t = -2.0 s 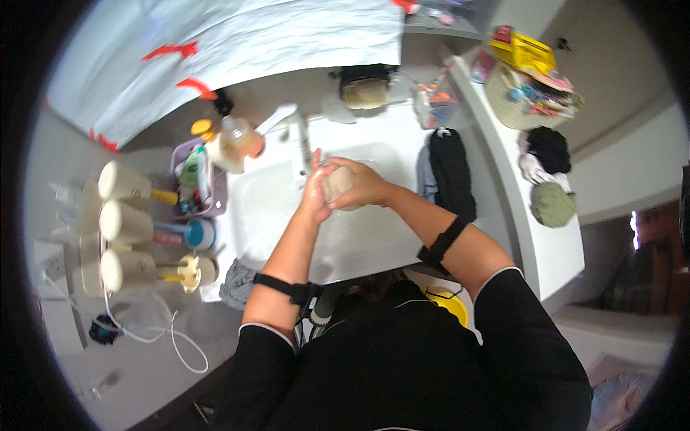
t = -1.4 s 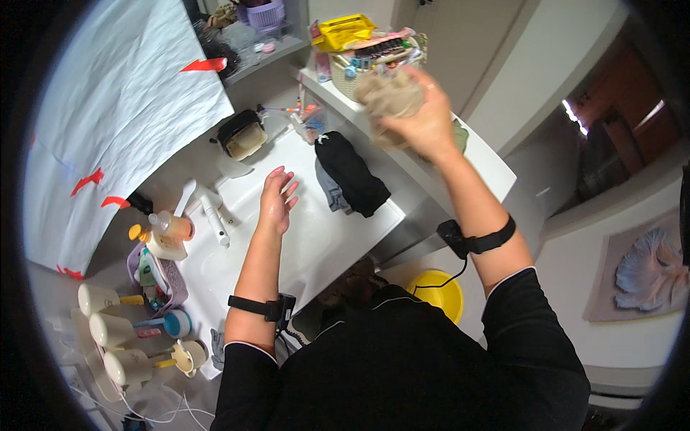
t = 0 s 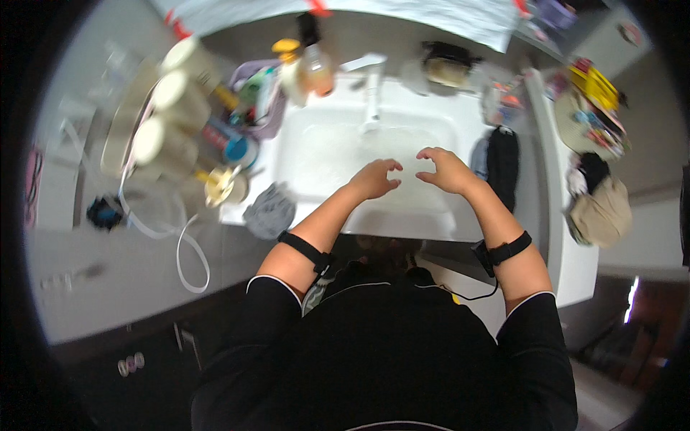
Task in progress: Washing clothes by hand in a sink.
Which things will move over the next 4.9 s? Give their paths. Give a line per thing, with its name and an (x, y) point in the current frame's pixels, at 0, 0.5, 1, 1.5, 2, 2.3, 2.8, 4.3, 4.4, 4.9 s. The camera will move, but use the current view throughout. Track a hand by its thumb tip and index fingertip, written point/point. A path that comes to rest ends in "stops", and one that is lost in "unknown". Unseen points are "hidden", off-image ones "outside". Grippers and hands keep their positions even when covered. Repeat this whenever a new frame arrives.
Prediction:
grey garment: (270, 211) (268, 212) (295, 205) (339, 163) (343, 166) (343, 163) (351, 170) (335, 179) (331, 173) (304, 159)
left hand: (399, 182)/(399, 169) (266, 213)/(237, 207) (282, 207)/(274, 201) (275, 175)/(277, 174) (266, 162)/(266, 166) (303, 162)/(290, 150) (358, 190)/(342, 174) (338, 198)/(339, 177) (338, 192)/(335, 173) (282, 160)/(275, 156)
right hand: (419, 174)/(420, 155) (314, 202)/(311, 187) (301, 187)/(304, 180) (387, 141)/(388, 148) (435, 132)/(433, 141) (411, 145)/(418, 135) (368, 185)/(372, 172) (349, 184)/(344, 177) (339, 173)/(335, 164) (324, 141)/(322, 128)

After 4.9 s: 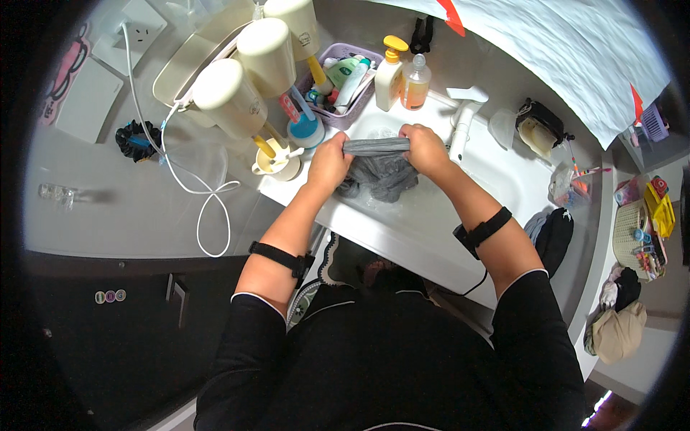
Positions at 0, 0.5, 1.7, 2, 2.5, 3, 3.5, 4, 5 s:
grey garment: (377, 167) (374, 165) (399, 144) (395, 149) (388, 170) (400, 145) (383, 155) (386, 165) (409, 177)
left hand: (351, 156)/(344, 148) (375, 137)/(377, 126) (369, 189)/(360, 167) (346, 160)/(348, 149) (385, 149)/(392, 138) (392, 175)/(390, 145) (376, 143)/(374, 127) (371, 139)/(369, 105) (372, 181)/(375, 159)
right hand: (400, 155)/(403, 141) (374, 159)/(373, 148) (417, 100)/(420, 84) (415, 115)/(420, 100) (393, 150)/(393, 141) (416, 96)/(409, 99) (376, 177)/(402, 127) (393, 150)/(392, 154) (454, 124)/(449, 128)

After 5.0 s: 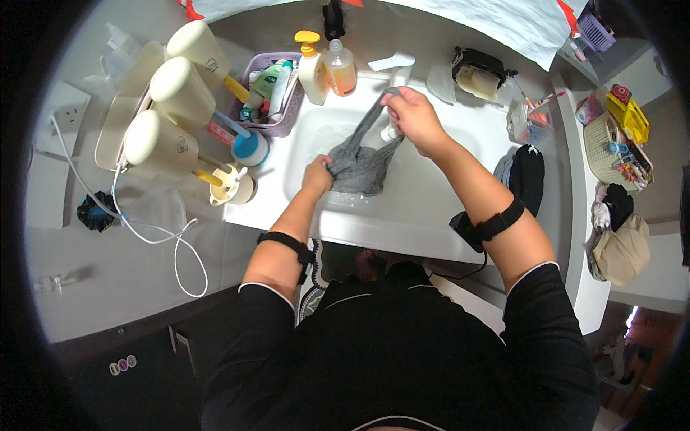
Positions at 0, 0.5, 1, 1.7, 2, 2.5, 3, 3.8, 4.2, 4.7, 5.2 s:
grey garment: (361, 162) (345, 166) (348, 157) (351, 150) (368, 172) (359, 179) (346, 173) (361, 170) (357, 165) (378, 166) (374, 176)
left hand: (329, 176)/(326, 154) (305, 131)/(290, 102) (326, 167)/(317, 131) (328, 140)/(323, 113) (324, 165)/(338, 147) (392, 194)/(375, 175) (356, 167)/(373, 170) (376, 179)/(363, 172) (366, 161)/(380, 162) (389, 176)/(390, 180) (358, 184)/(357, 187)
right hand: (386, 96)/(382, 101) (337, 128)/(336, 108) (336, 113)/(325, 98) (417, 167)/(418, 151) (437, 176)/(438, 166) (421, 190)/(420, 168) (373, 191)/(373, 180) (412, 188)/(409, 173) (376, 187)/(382, 181) (419, 169)/(425, 162) (396, 205)/(396, 185)

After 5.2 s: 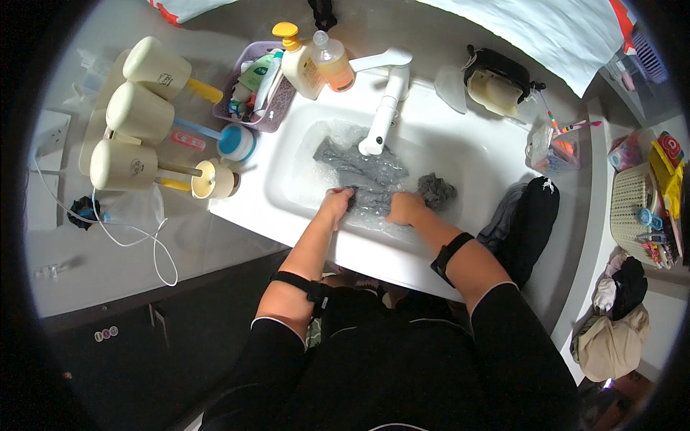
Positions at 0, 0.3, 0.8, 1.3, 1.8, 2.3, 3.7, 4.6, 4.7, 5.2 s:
grey garment: (370, 181) (367, 182) (380, 172) (355, 178) (350, 179) (335, 174) (344, 172) (352, 168) (343, 172) (382, 178)
left hand: (351, 187)/(351, 189) (349, 185)/(349, 180) (342, 173)/(340, 159) (306, 177)/(301, 160) (349, 175)/(332, 164) (351, 164)/(363, 168) (384, 166)/(394, 168) (363, 158)/(386, 166) (355, 159)/(375, 163) (381, 177)/(382, 183)
right hand: (387, 216)/(393, 193) (384, 197)/(371, 168) (412, 181)/(394, 152) (409, 187)/(407, 169) (391, 190)/(387, 182) (344, 187)/(354, 188) (377, 175)/(382, 177) (370, 191)/(375, 181) (353, 196)/(357, 188) (428, 169)/(433, 163)

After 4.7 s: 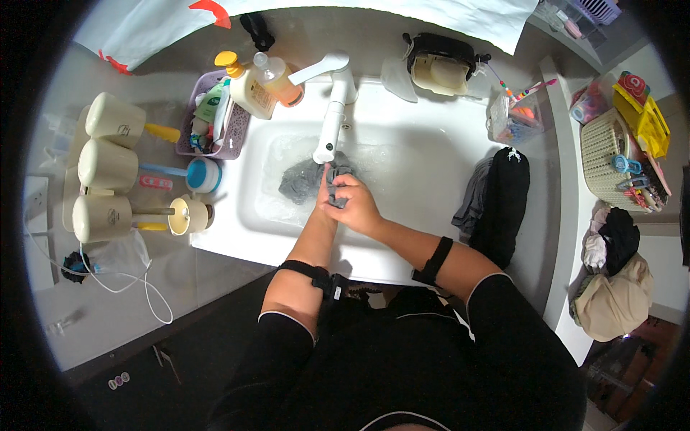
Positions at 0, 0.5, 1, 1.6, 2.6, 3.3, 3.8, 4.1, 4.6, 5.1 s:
grey garment: (315, 180) (355, 179) (352, 179) (349, 178) (346, 182) (363, 162) (364, 186) (358, 194) (369, 177) (399, 157)
left hand: (325, 165)/(345, 166) (352, 178)/(355, 184) (346, 184)/(328, 179) (346, 167)/(357, 169) (318, 198)/(311, 185) (363, 197)/(343, 167) (344, 196)/(330, 168) (354, 209)/(341, 176) (379, 206)/(350, 152) (380, 156)/(370, 135)
right hand: (327, 202)/(330, 192) (398, 163)/(402, 155) (368, 186)/(372, 172) (342, 177)/(354, 175) (373, 190)/(367, 170) (362, 169)/(349, 136) (396, 173)/(394, 154) (391, 183)/(386, 171) (373, 171)/(355, 141) (437, 137)/(423, 137)

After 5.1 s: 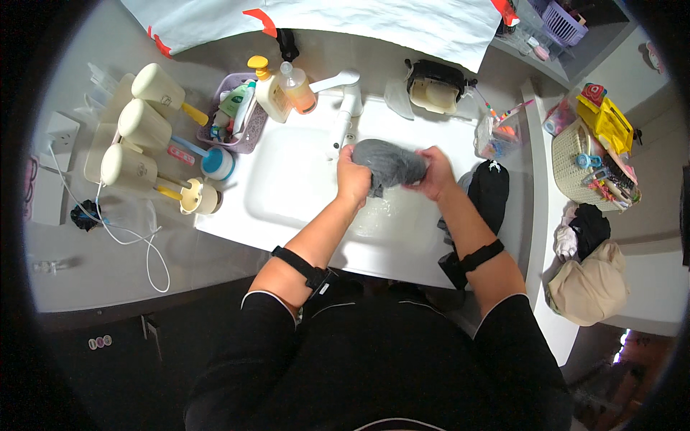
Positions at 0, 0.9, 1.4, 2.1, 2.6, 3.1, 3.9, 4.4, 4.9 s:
grey garment: (388, 165) (367, 187) (361, 190) (357, 189) (340, 196) (358, 195) (354, 195) (441, 179) (564, 327)
left hand: (372, 162)/(364, 144) (349, 188)/(354, 181) (350, 185)/(359, 191) (338, 170)/(341, 168) (346, 171)/(358, 174) (381, 172)/(377, 181) (366, 169)/(364, 183) (393, 178)/(390, 170) (488, 231)/(491, 218)
right hand: (422, 148)/(410, 149) (382, 160)/(380, 153) (367, 167)/(367, 161) (364, 173)/(362, 173) (338, 188)/(340, 185) (336, 231)/(344, 232) (349, 228)/(351, 223) (475, 163)/(487, 166) (604, 317)/(605, 316)

